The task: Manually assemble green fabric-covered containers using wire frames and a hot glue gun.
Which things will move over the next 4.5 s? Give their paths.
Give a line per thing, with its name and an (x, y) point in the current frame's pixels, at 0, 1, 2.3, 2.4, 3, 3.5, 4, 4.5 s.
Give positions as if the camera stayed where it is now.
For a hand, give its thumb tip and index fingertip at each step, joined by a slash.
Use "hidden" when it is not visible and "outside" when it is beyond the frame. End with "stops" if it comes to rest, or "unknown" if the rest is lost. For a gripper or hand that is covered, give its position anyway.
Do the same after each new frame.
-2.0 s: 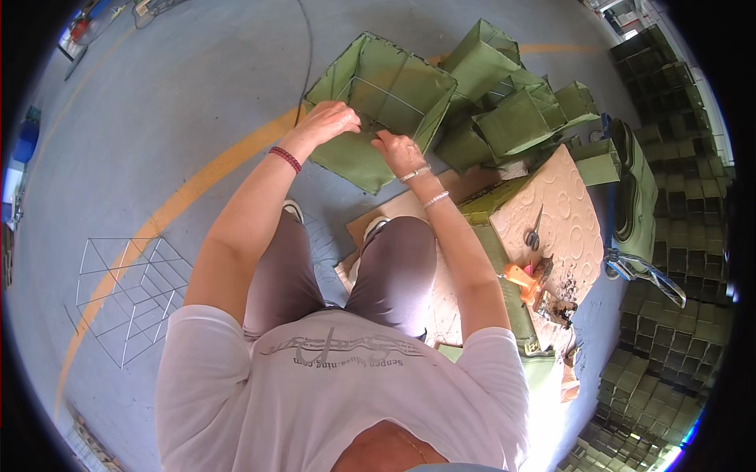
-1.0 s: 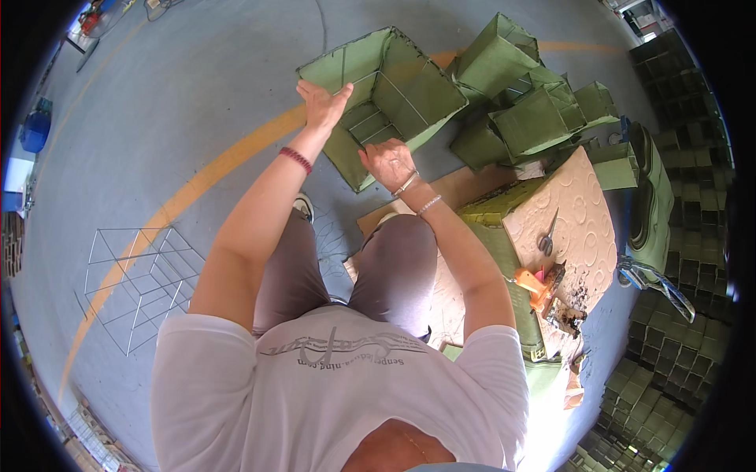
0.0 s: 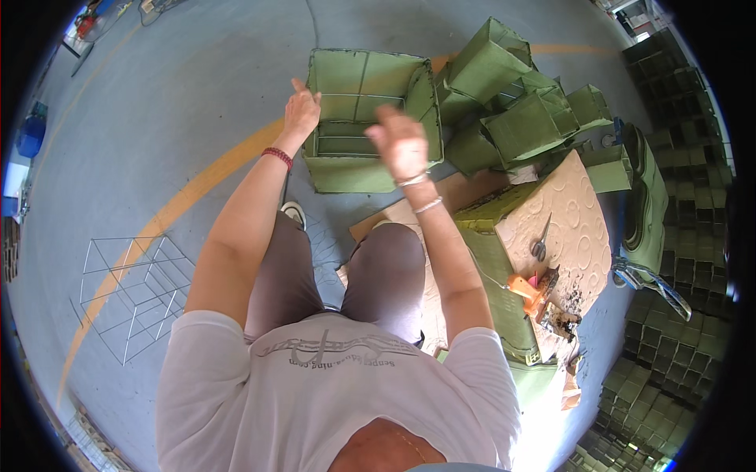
green fabric container with wire frame: (370, 122) (361, 119) stops
left hand: (312, 98)/(305, 93) (300, 101)/(296, 103) (303, 74)/(294, 83) (306, 75)/(298, 84) (302, 71)/(298, 85) (305, 64)/(292, 77) (304, 78)/(301, 82) (310, 83)/(300, 92)
right hand: (369, 127)/(385, 121) (421, 133)/(424, 140) (417, 129)/(417, 140) (420, 129)/(419, 141) (415, 114)/(419, 129) (372, 162)/(382, 148) (368, 165)/(382, 162) (346, 161)/(361, 159)

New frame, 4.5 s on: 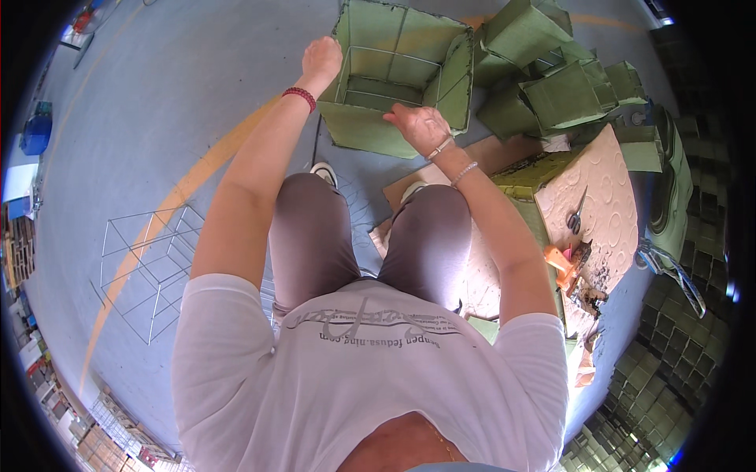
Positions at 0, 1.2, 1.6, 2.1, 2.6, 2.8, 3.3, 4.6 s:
green fabric container with wire frame: (396, 79) (396, 80) (394, 78) (380, 57) (372, 69) (374, 68) (362, 92) (351, 104)
left hand: (342, 42)/(330, 51) (332, 64)/(310, 47) (376, 118)/(361, 111) (289, 88)/(283, 88) (280, 60)/(287, 69) (376, 40)/(365, 41) (307, 48)/(310, 46) (280, 85)/(279, 81)
right hand: (385, 121)/(401, 119) (408, 126)/(424, 125) (406, 123)/(420, 125) (322, 93)/(325, 96) (288, 110)/(290, 108) (273, 115)/(274, 113) (434, 110)/(437, 102) (426, 148)/(408, 143)

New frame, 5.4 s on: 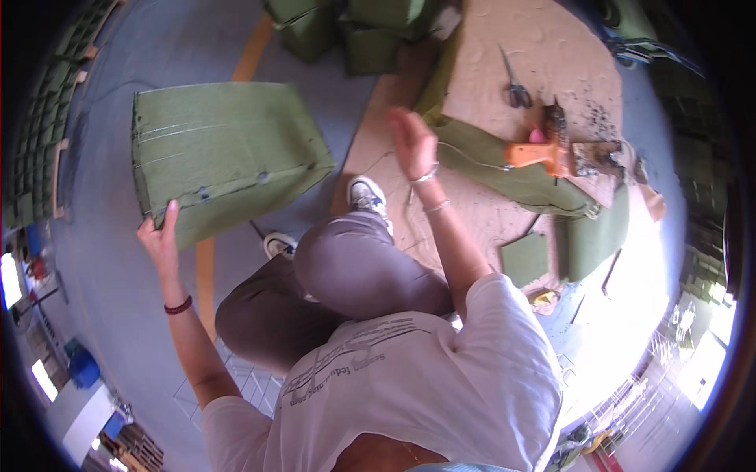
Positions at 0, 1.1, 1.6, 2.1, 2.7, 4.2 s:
green fabric container with wire frame: (227, 153) (227, 149) (225, 148) (225, 148) (227, 146) (211, 156)
black-handled scissors: (514, 83) (373, 160) (331, 162) (329, 167) (319, 168) (525, 93)
left hand: (170, 202)/(170, 212) (164, 170)/(162, 185) (159, 175)/(158, 191) (161, 173)/(162, 182) (163, 170)/(164, 181) (169, 163)/(166, 183)
right hand: (397, 121)/(396, 110) (376, 183)/(373, 164) (331, 183)/(338, 163) (330, 188)/(338, 170) (320, 191)/(327, 171) (497, 84)/(505, 80)

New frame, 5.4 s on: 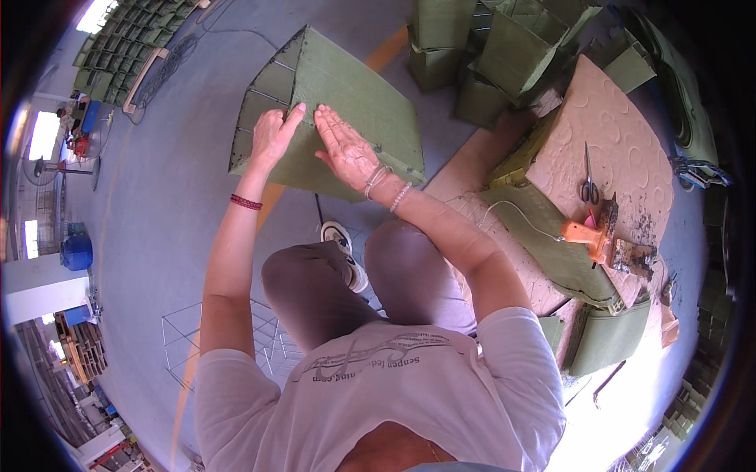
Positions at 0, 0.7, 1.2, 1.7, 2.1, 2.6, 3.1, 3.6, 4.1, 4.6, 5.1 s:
green fabric container with wire frame: (327, 118) (323, 124) (344, 132) (384, 124) (376, 126) (375, 124) (380, 119) (375, 119) (372, 109) (373, 113) (367, 117)
left hand: (305, 105)/(284, 131) (375, 146)/(357, 150) (395, 167)/(381, 160) (385, 177)/(374, 172) (376, 183)/(362, 181) (381, 181)/(366, 178) (390, 187)/(369, 188) (388, 184)/(365, 184) (315, 157)/(303, 138) (312, 114)/(303, 119) (308, 127)/(289, 130)
right hand: (322, 151)/(320, 114) (362, 103)/(370, 93) (410, 107)/(409, 102) (450, 109)/(458, 108) (382, 179)/(389, 169) (377, 122)/(376, 111) (362, 62)/(362, 56) (345, 61)/(351, 54) (366, 40)/(380, 39) (404, 50)/(421, 55) (415, 81)/(427, 85)

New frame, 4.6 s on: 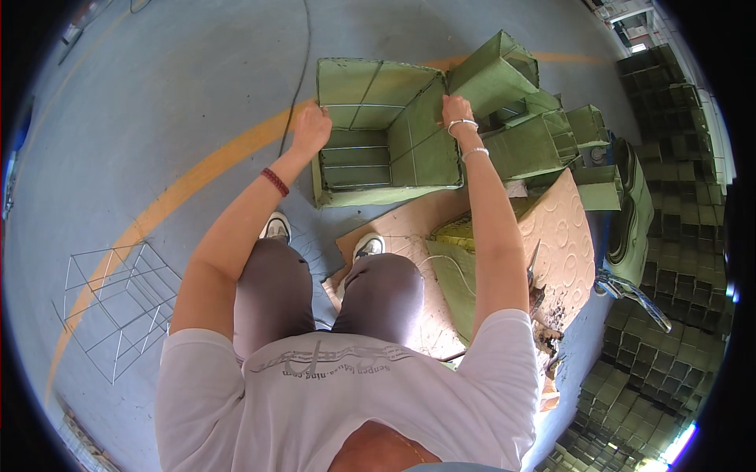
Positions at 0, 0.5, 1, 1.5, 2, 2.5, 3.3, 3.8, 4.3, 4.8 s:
green fabric container with wire frame: (384, 133) (381, 136) (355, 137) (357, 137) (361, 137) (359, 135) (357, 148) (358, 149) (357, 145) (364, 144)
left hand: (335, 106)/(317, 104) (326, 117)/(300, 108) (295, 95)/(287, 98) (292, 99)/(286, 109) (301, 106)/(287, 117) (308, 92)/(297, 102) (344, 189)/(345, 179) (352, 163)/(354, 150) (341, 182)/(330, 176) (343, 181)/(336, 171)
right hand: (441, 94)/(449, 105) (440, 128)/(442, 135) (414, 148)/(410, 160) (422, 139)/(423, 157) (421, 137)/(426, 152) (428, 130)/(429, 142) (369, 196)/(380, 197) (365, 195)/(375, 190) (354, 188)/(362, 185) (351, 186)/(355, 184)

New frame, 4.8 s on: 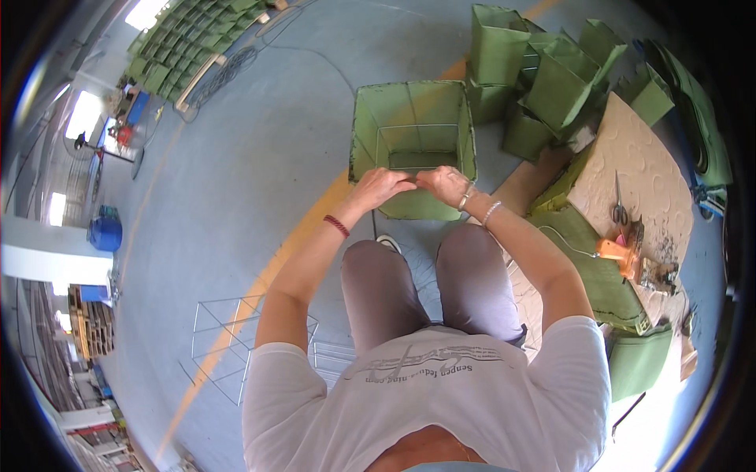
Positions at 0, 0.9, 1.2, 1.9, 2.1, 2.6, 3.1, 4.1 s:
green fabric container with wire frame: (413, 147) (408, 148) (410, 149) (407, 152) (408, 152) (409, 149) (385, 146) (391, 143)
left hand: (407, 182)/(401, 177) (355, 126)/(345, 139) (357, 138)/(342, 142) (407, 186)/(402, 174) (407, 185)/(398, 180) (413, 186)/(394, 181) (408, 213)/(400, 192) (398, 188)/(383, 188)
right hand: (417, 185)/(422, 184) (406, 190)/(421, 188) (425, 188)/(439, 183) (427, 188)/(434, 184) (428, 185)/(434, 181) (464, 143)/(469, 147) (445, 172)/(438, 145) (409, 186)/(418, 179)

